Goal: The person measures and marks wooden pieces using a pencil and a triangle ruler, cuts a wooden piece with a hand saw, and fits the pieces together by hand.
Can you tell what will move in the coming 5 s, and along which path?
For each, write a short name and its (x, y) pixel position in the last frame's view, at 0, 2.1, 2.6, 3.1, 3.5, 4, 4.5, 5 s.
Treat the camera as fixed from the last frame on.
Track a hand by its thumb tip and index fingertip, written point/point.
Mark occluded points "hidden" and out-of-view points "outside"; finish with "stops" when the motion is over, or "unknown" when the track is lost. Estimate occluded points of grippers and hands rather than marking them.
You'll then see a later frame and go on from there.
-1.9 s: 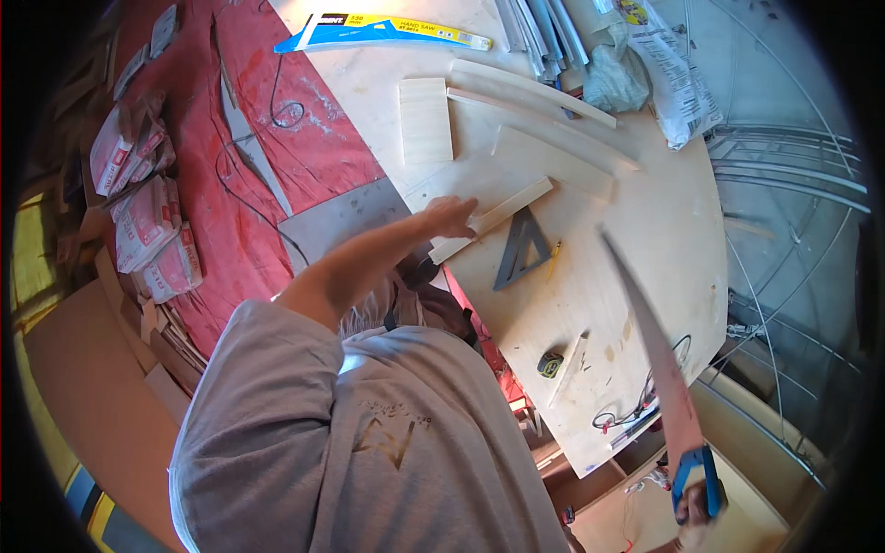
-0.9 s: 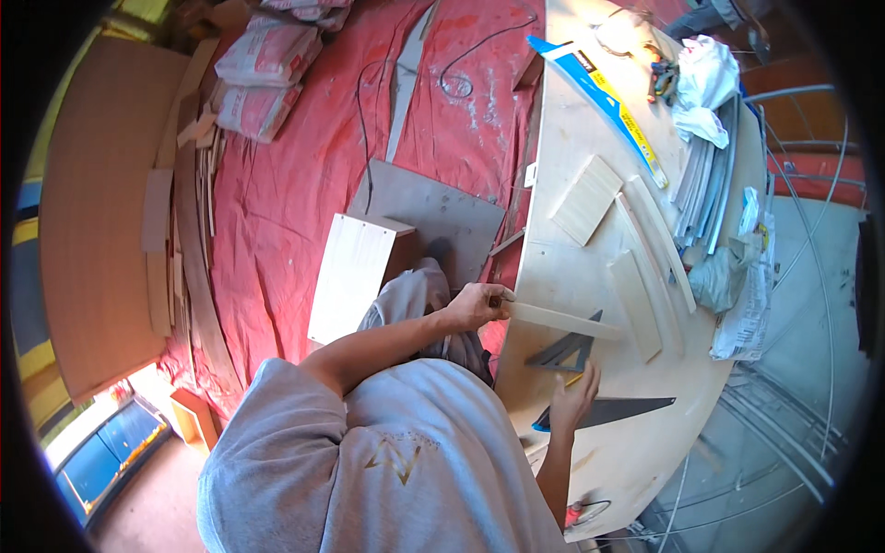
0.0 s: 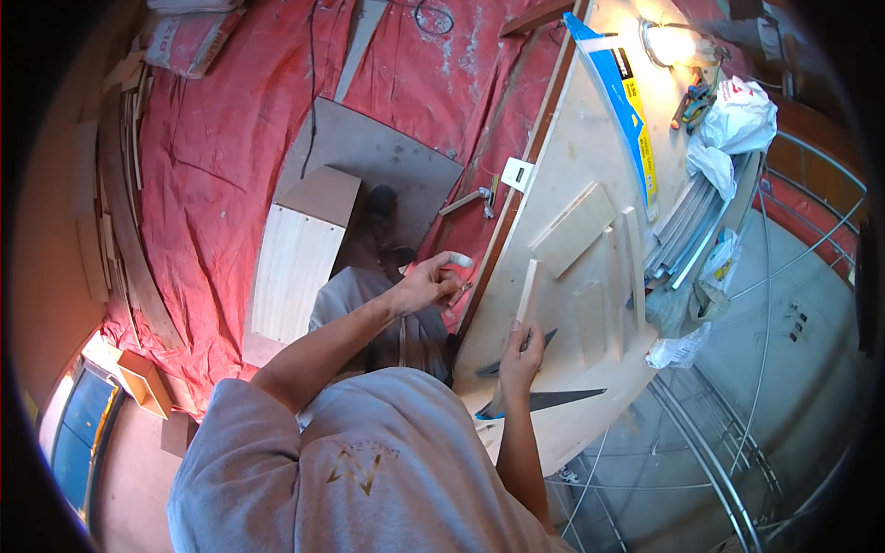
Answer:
short wooden strip: (528, 301) (559, 275) (549, 350) (571, 343) (577, 323) (605, 365) (596, 377) (586, 370)
left hand: (458, 284)/(467, 266) (560, 272)/(554, 279) (570, 355)/(556, 362) (580, 326)/(575, 328) (585, 304)/(579, 304) (607, 354)/(605, 348) (599, 373)/(593, 368) (597, 379)/(588, 373)
right hand: (512, 326)/(525, 323) (527, 279)/(554, 278) (524, 357)/(538, 350) (528, 375)/(539, 369) (550, 359)/(554, 357) (590, 400)/(587, 393) (557, 408)/(559, 411) (556, 422)/(548, 416)

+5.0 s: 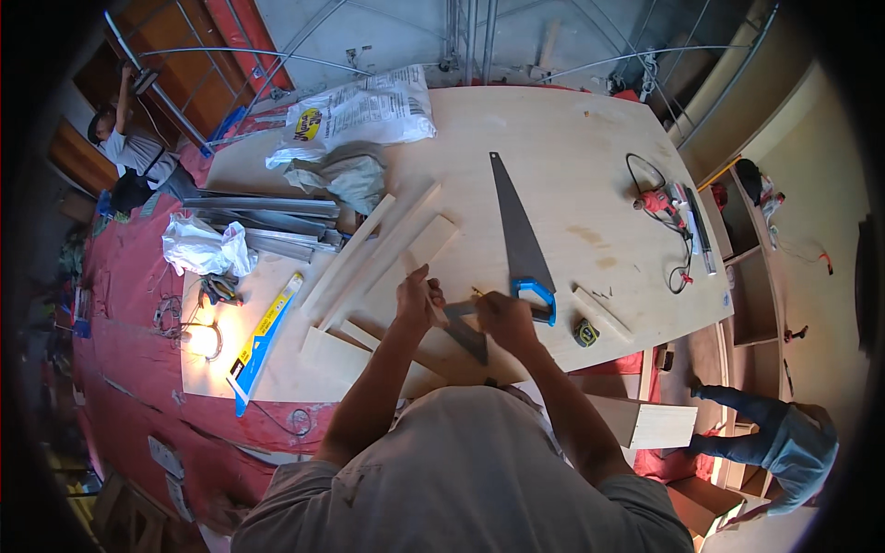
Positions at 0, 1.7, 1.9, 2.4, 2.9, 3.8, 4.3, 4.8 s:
short wooden strip: (422, 286) (394, 303) (400, 302) (417, 299) (382, 328) (353, 367) (410, 324) (459, 288)
longer wooden strip: hidden hidden hidden hidden hidden (390, 348) (400, 278) (464, 246)
left hand: (426, 265)/(427, 276) (384, 283)/(395, 299) (394, 280)/(400, 293) (413, 277)/(420, 280) (384, 315)/(386, 305) (360, 351)/(358, 349) (392, 291)/(417, 295) (459, 244)/(466, 248)
right hand: (477, 303)/(481, 306) (440, 329)/(435, 338) (448, 332)/(444, 337) (462, 308)/(465, 308) (498, 331)/(500, 335) (433, 385)/(439, 384) (430, 358)/(436, 352) (476, 332)/(478, 328)

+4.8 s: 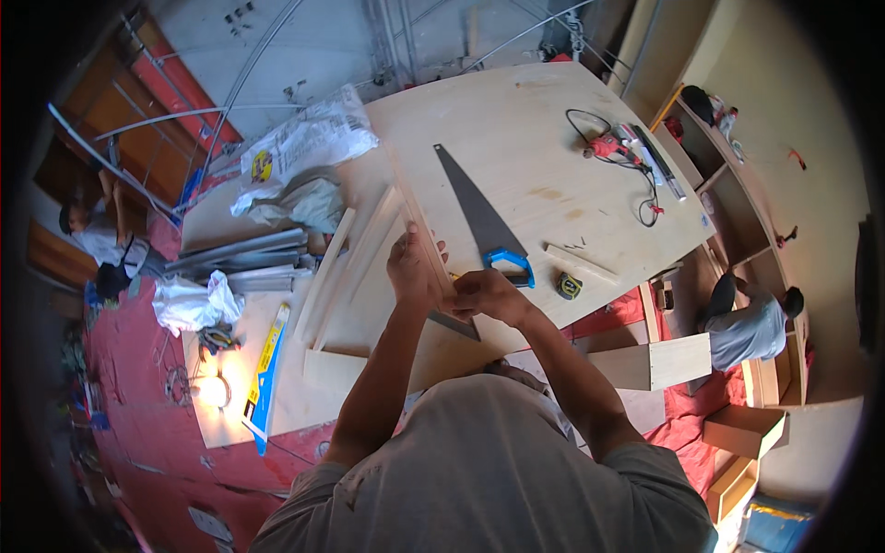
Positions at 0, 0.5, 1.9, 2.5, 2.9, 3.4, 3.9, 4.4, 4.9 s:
short wooden strip: (426, 268) (479, 236) (525, 336) (527, 335) (519, 335) (500, 337) (500, 333) (503, 307) (502, 289)
longer wooden strip: (419, 228) (476, 189) (548, 335) (552, 330) (537, 333) (510, 334) (511, 329) (511, 277) (509, 254)
left hand: (414, 227)/(423, 231) (487, 211)/(484, 202) (528, 338)/(527, 315) (530, 337)/(530, 312) (524, 340)/(523, 316) (523, 342)/(519, 320) (524, 337)/(516, 322) (525, 314)/(516, 298) (529, 274)/(517, 269)
right hand: (450, 303)/(453, 300) (508, 289)/(507, 280) (522, 341)/(516, 332) (521, 347)/(516, 331) (522, 330)/(513, 326) (509, 345)/(503, 330) (507, 345)/(504, 331) (514, 344)/(505, 333) (519, 340)/(509, 327)

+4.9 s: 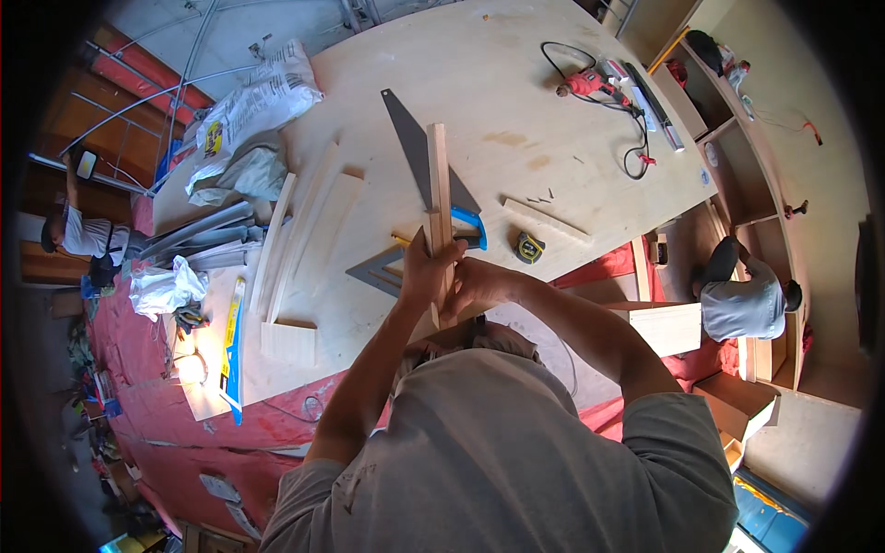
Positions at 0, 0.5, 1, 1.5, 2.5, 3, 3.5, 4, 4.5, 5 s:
hand saw with blue handle: (425, 166) (425, 166) (425, 166) (425, 166) (399, 145) (371, 380) (391, 369) (412, 369) (382, 372) (369, 373)
short wooden strip: (433, 263) (426, 270) (415, 311) (398, 334) (391, 399) (399, 388) (398, 381) (396, 381) (396, 380) (389, 382)
longer wooden strip: (441, 221) (448, 226) (442, 279) (412, 310) (387, 368) (388, 354) (385, 352) (384, 352) stops
left hand: (462, 246)/(452, 238) (451, 259)/(427, 243) (430, 314)/(417, 294) (408, 347)/(386, 337) (401, 388)/(391, 393) (407, 377)/(401, 380) (405, 374)/(399, 381) (405, 373)/(399, 381) (401, 371)/(399, 381) (398, 377)/(395, 383)
right hand: (452, 322)/(444, 305) (453, 305)/(444, 295) (431, 288)/(433, 288) (429, 317)/(428, 304) (449, 200)/(470, 210) (426, 384)/(431, 367) (435, 371)/(443, 356) (468, 369)/(481, 350) (422, 372)/(434, 360) (403, 375)/(413, 366)

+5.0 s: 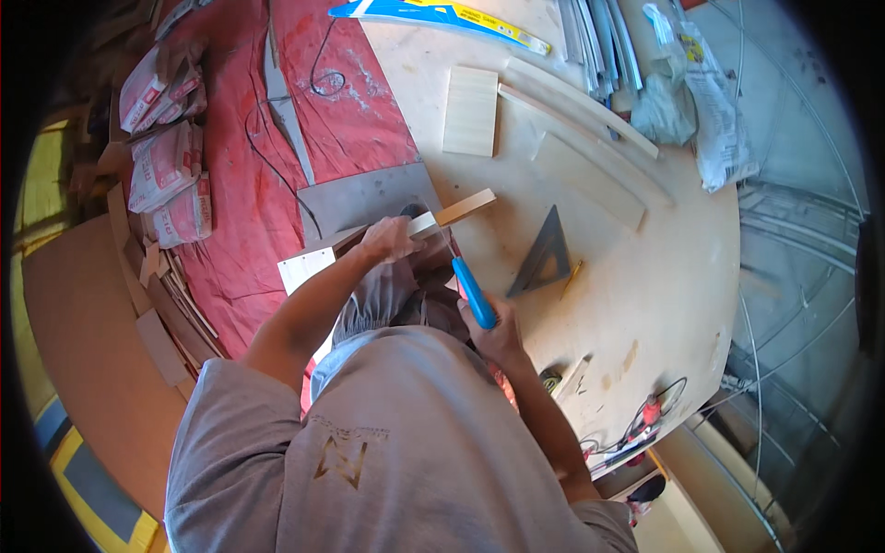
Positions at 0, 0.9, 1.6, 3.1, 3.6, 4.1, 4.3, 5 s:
hand saw with blue handle: (451, 249) (443, 231) (431, 213) (437, 225) (443, 220) (439, 217) (438, 211) (461, 270)
short wooden strip: (408, 231) (405, 246) (418, 253) (400, 254) (434, 171) (496, 183) stops
longer wooden strip: (442, 218) (439, 229) (451, 242) (439, 232) (429, 236) (432, 236) (437, 233) (447, 233)
left hand: (419, 247)/(404, 235) (422, 254)/(416, 249) (426, 262)/(425, 260) (428, 257)/(419, 257) (450, 189)/(432, 167) (489, 181)/(490, 168) (415, 225)/(408, 213) (433, 244)/(426, 246)
right hand: (461, 307)/(470, 315) (458, 307)/(469, 312) (446, 288)/(453, 299) (446, 266)/(453, 274) (449, 267)/(457, 273) (444, 267)/(452, 272) (443, 266)/(450, 271) (483, 338)/(491, 345)

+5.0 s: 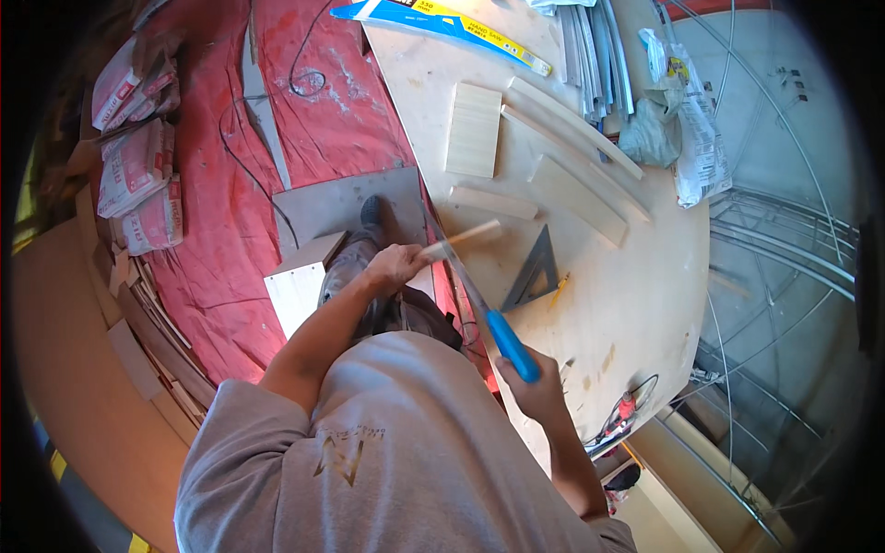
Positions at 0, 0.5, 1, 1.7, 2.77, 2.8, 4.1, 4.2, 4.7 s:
hand saw with blue handle: (474, 296) (467, 287) (466, 285) (493, 333) (439, 243) (440, 243) (459, 262) (463, 246) (655, 324)
longer wooden strip: (442, 249) (444, 261) (444, 258) (445, 257) (445, 262) (445, 265) (402, 262) (394, 257) (430, 238)
left hand: (430, 261)/(420, 262) (433, 267)/(421, 279) (433, 265)/(425, 276) (433, 262)/(427, 271) (441, 279)/(435, 278) (442, 283)/(437, 277) (414, 268)/(404, 275) (409, 264)/(402, 268) (442, 252)/(443, 251)
right hand: (496, 359)/(501, 364) (494, 360)/(500, 369) (495, 351)/(501, 363) (528, 412)/(534, 421) (460, 288)/(470, 297) (461, 290)/(471, 300) (489, 327)/(491, 325) (515, 342)/(516, 341) (629, 435)/(611, 421)

